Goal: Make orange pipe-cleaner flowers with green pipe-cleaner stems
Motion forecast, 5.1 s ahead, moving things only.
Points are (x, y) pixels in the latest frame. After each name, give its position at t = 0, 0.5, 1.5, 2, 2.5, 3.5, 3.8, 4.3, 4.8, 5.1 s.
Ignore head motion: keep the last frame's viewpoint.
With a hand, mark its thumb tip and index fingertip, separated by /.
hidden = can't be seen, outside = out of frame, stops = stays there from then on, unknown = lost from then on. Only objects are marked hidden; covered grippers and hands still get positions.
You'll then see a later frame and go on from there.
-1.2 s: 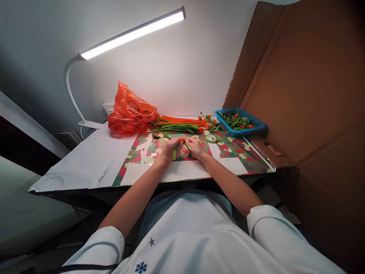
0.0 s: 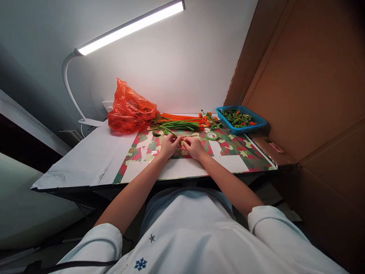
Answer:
right hand: (182, 142)/(186, 147) (182, 135)/(181, 141) (186, 134)/(186, 136) (185, 135)/(187, 135) (185, 137)/(187, 137) (187, 135)/(188, 138) (186, 137)/(185, 138) (186, 136)/(184, 137) (185, 138)/(181, 136) (185, 140)/(179, 136)

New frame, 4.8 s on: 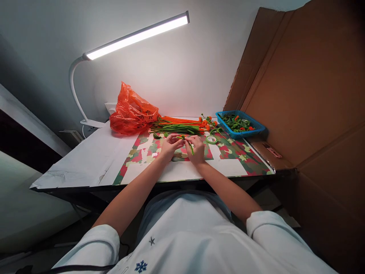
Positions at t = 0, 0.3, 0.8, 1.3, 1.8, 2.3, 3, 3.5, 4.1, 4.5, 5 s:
left hand: (184, 140)/(180, 137) (184, 140)/(179, 137) (185, 141)/(182, 138) (184, 141)/(185, 139) (185, 142)/(182, 140) (185, 141)/(180, 141) (185, 141)/(182, 139) (184, 139)/(180, 141) (185, 142)/(181, 141) (185, 140)/(182, 146) (185, 140)/(181, 142)
right hand: (185, 141)/(182, 139) (186, 143)/(180, 139) (186, 141)/(183, 140) (186, 143)/(182, 142) (185, 142)/(186, 145) (184, 142)/(187, 145) (185, 141)/(186, 143) (186, 142)/(187, 144) (183, 140)/(184, 145) (186, 140)/(187, 142) (187, 142)/(187, 144)

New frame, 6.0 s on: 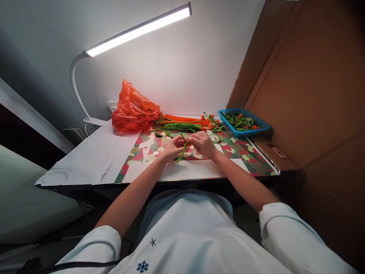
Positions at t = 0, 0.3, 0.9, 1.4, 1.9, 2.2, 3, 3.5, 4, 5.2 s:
orange pipe-cleaner flower with green stem: (186, 142) (187, 139) (187, 142) (186, 141) (186, 142) (186, 142) (185, 142) (185, 132) (187, 136) (185, 136)
left hand: (191, 148)/(186, 143) (188, 139)/(185, 141) (189, 142)/(182, 146) (189, 144)/(185, 144) (186, 146)/(184, 145) (187, 145)/(184, 143) (187, 143)/(185, 144) (184, 135)/(182, 136) (186, 138)/(186, 139) (183, 139)/(183, 138)
right hand: (189, 141)/(188, 144) (190, 142)/(188, 144) (188, 145)/(188, 147) (186, 141)/(190, 144) (186, 143)/(189, 144) (186, 143)/(188, 144) (188, 143)/(186, 143) (186, 133)/(187, 136) (188, 139)/(186, 136) (188, 131)/(190, 136)

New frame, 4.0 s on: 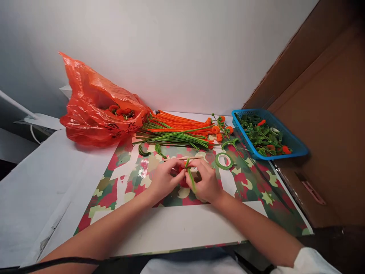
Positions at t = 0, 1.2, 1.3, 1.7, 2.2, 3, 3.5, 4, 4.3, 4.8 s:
orange pipe-cleaner flower with green stem: (186, 167) (184, 163) (186, 163) (188, 163) (188, 167) (187, 168) (183, 172) (183, 168) (184, 171) (186, 175)
left hand: (185, 169)/(186, 169) (181, 168)/(181, 166) (183, 168)/(183, 166) (184, 167)/(182, 167) (183, 169)/(183, 172) (184, 169)/(185, 175) (185, 171)/(184, 178) (184, 166)/(179, 171) (185, 169)/(178, 174) (187, 176)/(182, 179)
right hand: (188, 172)/(186, 169) (189, 159)/(192, 162) (191, 159)/(193, 162) (193, 162)/(194, 164) (187, 169)/(183, 164) (190, 171)/(183, 163) (187, 175)/(179, 166) (189, 170)/(184, 167) (190, 173)/(185, 175) (187, 176)/(187, 176)

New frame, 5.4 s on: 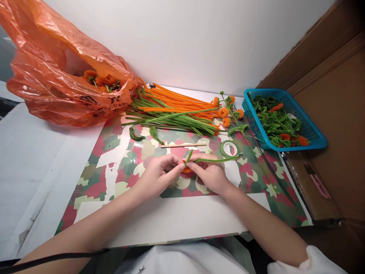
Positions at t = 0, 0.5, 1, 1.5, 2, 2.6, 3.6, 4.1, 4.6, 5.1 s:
orange pipe-cleaner flower with green stem: (187, 165) (188, 166) (189, 165) (188, 166) (186, 164) (187, 168) (188, 173) (189, 167) (189, 170) (188, 164)
left hand: (185, 166)/(183, 171) (187, 168)/(184, 174) (188, 164)/(183, 171) (189, 167)/(183, 171) (185, 164)/(181, 169) (189, 166)/(182, 170) (182, 170)/(183, 174) (185, 164)/(181, 173) (186, 170)/(181, 178) (193, 167)/(192, 161)
right hand: (187, 163)/(185, 164) (184, 165)/(185, 169) (192, 159)/(189, 165) (186, 164)/(185, 167) (190, 163)/(188, 166) (192, 167)/(187, 174) (185, 168)/(188, 170) (190, 163)/(190, 168) (188, 166)/(187, 172) (191, 164)/(189, 165)

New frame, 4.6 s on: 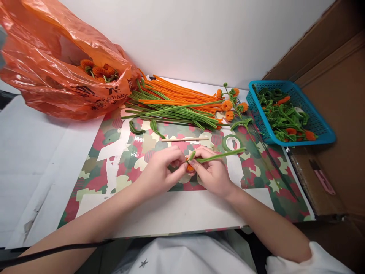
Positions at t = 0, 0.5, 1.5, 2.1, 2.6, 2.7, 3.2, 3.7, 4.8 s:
left hand: (188, 164)/(183, 172) (195, 161)/(194, 155) (189, 157)/(189, 156) (191, 159)/(191, 158) (191, 163)/(189, 161) (191, 165)/(191, 164) (193, 166)/(191, 168) (192, 162)/(187, 162) (192, 161)/(183, 158)
right hand: (189, 160)/(189, 166) (192, 158)/(190, 159) (191, 159)/(191, 165) (195, 153)/(194, 160) (194, 161)/(192, 164) (194, 161)/(192, 165) (197, 158)/(194, 163) (196, 162)/(194, 166) (194, 162)/(186, 158)

